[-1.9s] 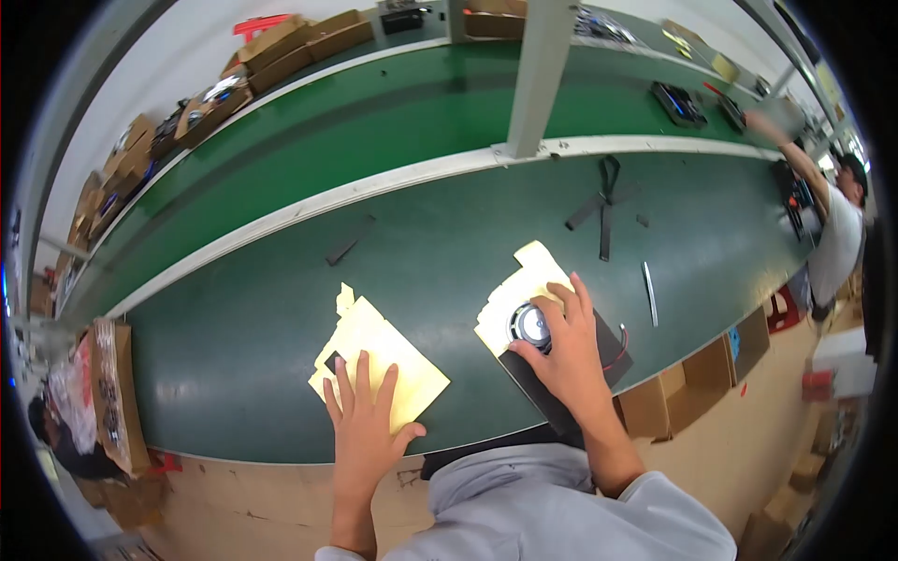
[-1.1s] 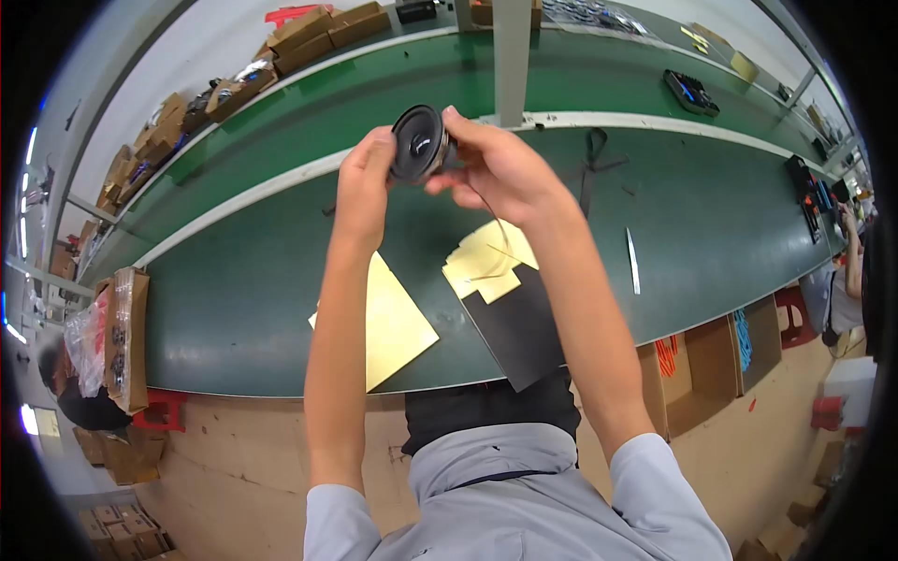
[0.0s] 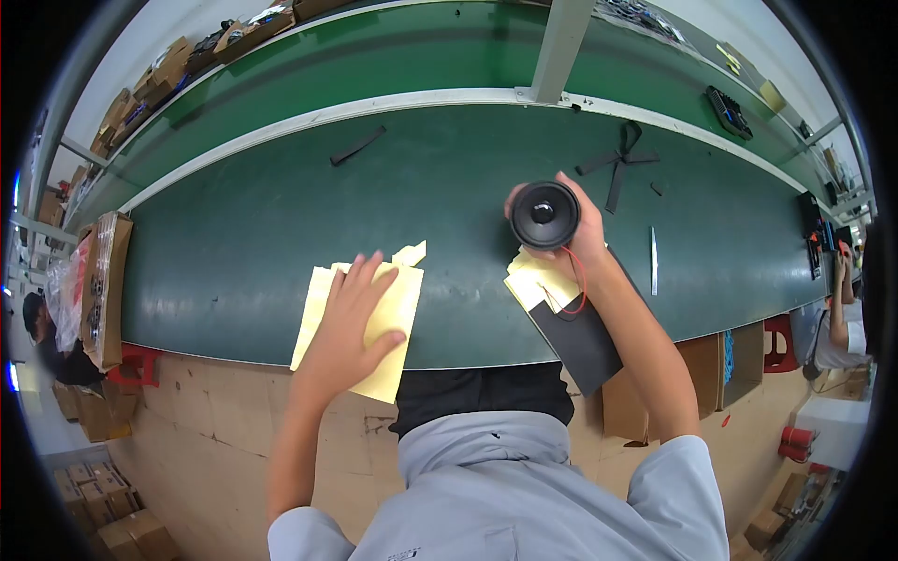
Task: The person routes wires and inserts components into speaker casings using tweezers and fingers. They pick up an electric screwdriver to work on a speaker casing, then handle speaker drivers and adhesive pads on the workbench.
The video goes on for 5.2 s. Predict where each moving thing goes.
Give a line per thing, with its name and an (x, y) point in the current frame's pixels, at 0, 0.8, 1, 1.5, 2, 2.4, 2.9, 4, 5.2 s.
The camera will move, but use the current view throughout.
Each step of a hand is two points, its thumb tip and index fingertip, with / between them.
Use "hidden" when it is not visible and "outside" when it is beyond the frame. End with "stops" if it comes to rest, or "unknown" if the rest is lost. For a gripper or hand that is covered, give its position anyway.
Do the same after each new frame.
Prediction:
round speaker driver with red and black wires: (544, 216) (467, 184) (490, 180) (472, 180) (474, 189) (477, 191) (477, 184) (492, 192) (500, 194)
left hand: (398, 329)/(392, 269) (440, 190)/(433, 179) (459, 202)/(447, 170) (468, 205)/(461, 177) (440, 177)/(461, 196) (453, 186)/(466, 194) (449, 188)/(457, 176) (474, 211)/(471, 191) (485, 221)/(466, 189)
right hand: (559, 173)/(518, 205) (513, 165)/(481, 166) (506, 174)/(493, 158) (506, 176)/(482, 176) (491, 190)/(490, 199) (491, 188)/(489, 199) (486, 187)/(489, 196) (505, 205)/(513, 208) (508, 218)/(503, 202)

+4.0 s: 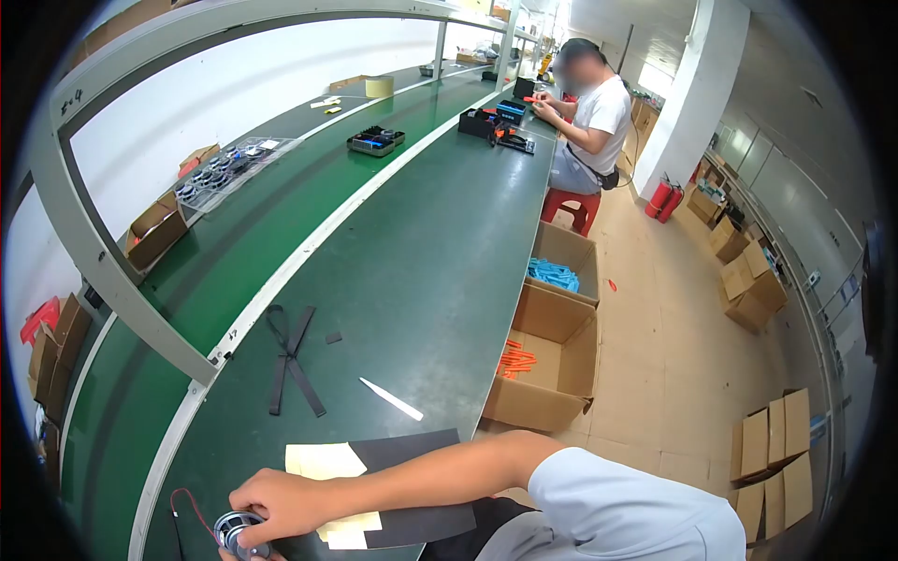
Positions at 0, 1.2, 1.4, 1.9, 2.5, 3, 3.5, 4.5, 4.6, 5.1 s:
round speaker driver with red and black wires: (240, 534) (242, 537) (243, 537) (239, 542) (239, 541) (239, 543) (248, 547) (246, 547) (248, 548) (259, 533)
left hand: (252, 550)/(239, 530) (260, 556)/(235, 536) (262, 556)/(236, 534) (240, 556)/(224, 531) (246, 556)/(231, 533) (249, 558)/(227, 533) outside/(235, 535) (221, 556)/(243, 546) (218, 556)/(239, 546) (239, 551)/(259, 548)
right hand: (251, 541)/(262, 523) (261, 552)/(251, 536) (261, 550)/(252, 533) (271, 558)/(239, 534) (274, 556)/(242, 532) (270, 549)/(234, 523) outside/(217, 528) outside/(203, 500) (293, 559)/(207, 522) (275, 525)/(246, 517)

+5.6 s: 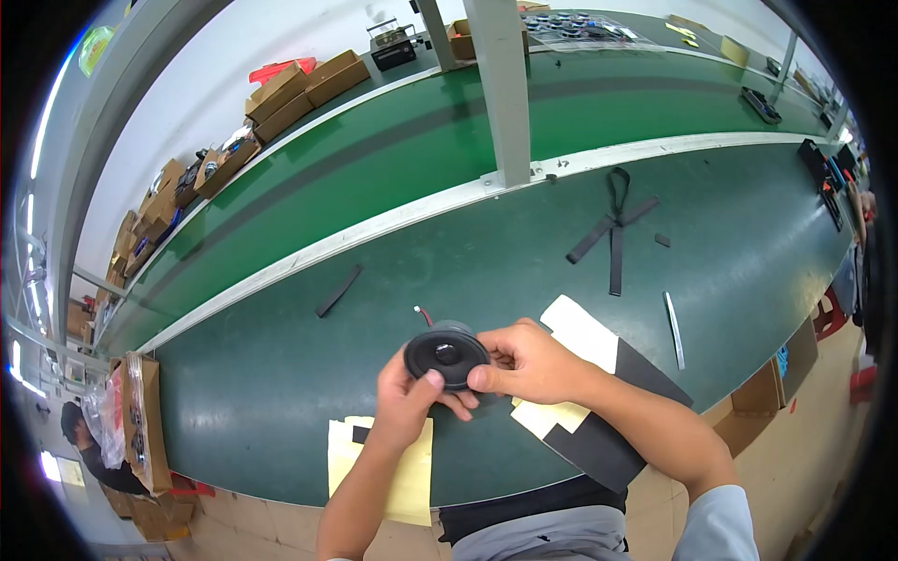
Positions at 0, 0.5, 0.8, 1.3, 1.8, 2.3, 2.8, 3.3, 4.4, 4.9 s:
left hand: (439, 368)/(451, 345) (426, 362)/(448, 331) (434, 386)/(441, 339) (434, 367)/(434, 342) (419, 354)/(400, 299) (417, 351)/(446, 363) (424, 369)/(452, 359) (381, 359)/(454, 386) (402, 372)/(449, 359) (417, 373)/(446, 353)
right hand: (463, 373)/(482, 381) (485, 360)/(445, 300) (479, 364)/(455, 311) (472, 375)/(461, 316) (462, 373)/(462, 304) (468, 360)/(478, 338) (480, 341)/(488, 349) (472, 394)/(451, 320) (465, 405)/(450, 305) (467, 401)/(439, 318)

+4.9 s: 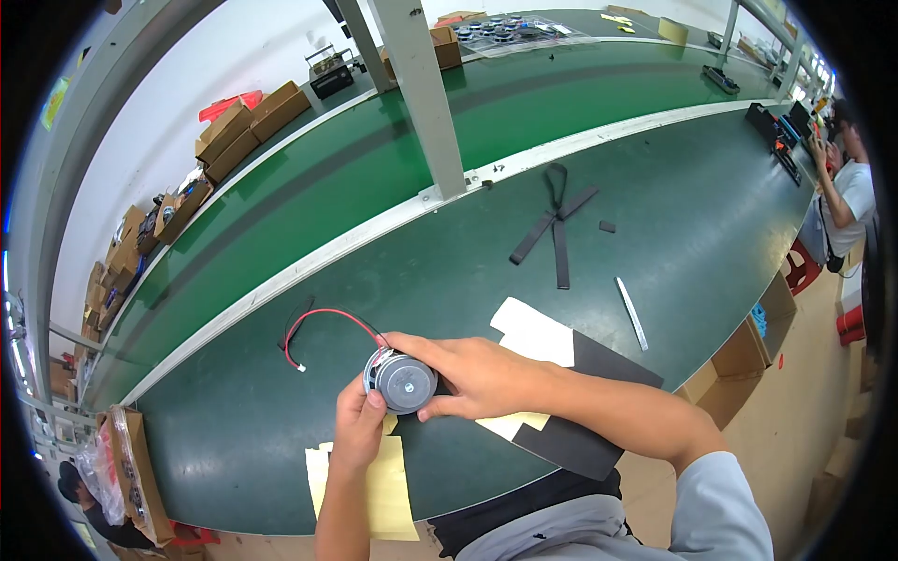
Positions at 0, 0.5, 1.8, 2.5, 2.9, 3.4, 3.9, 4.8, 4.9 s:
round speaker driver with red and black wires: (400, 380) (404, 381) (394, 383) (404, 371) (401, 379) (408, 351) (405, 367) (385, 394) (380, 393)
left hand: (372, 390)/(401, 368) (399, 405)/(395, 357) (393, 402)/(376, 346) (388, 385)/(399, 353) (371, 370)/(392, 373) (399, 382)/(385, 355) (410, 387)/(379, 340) (330, 385)/(389, 386) (320, 381)/(383, 384)
right hand: (426, 412)/(385, 336) (436, 398)/(384, 341) (432, 403)/(383, 348) (415, 380)/(416, 347) (414, 363)/(404, 354) (427, 334)/(402, 334) (415, 383)/(411, 346) (422, 395)/(425, 379) (425, 412)/(422, 384)

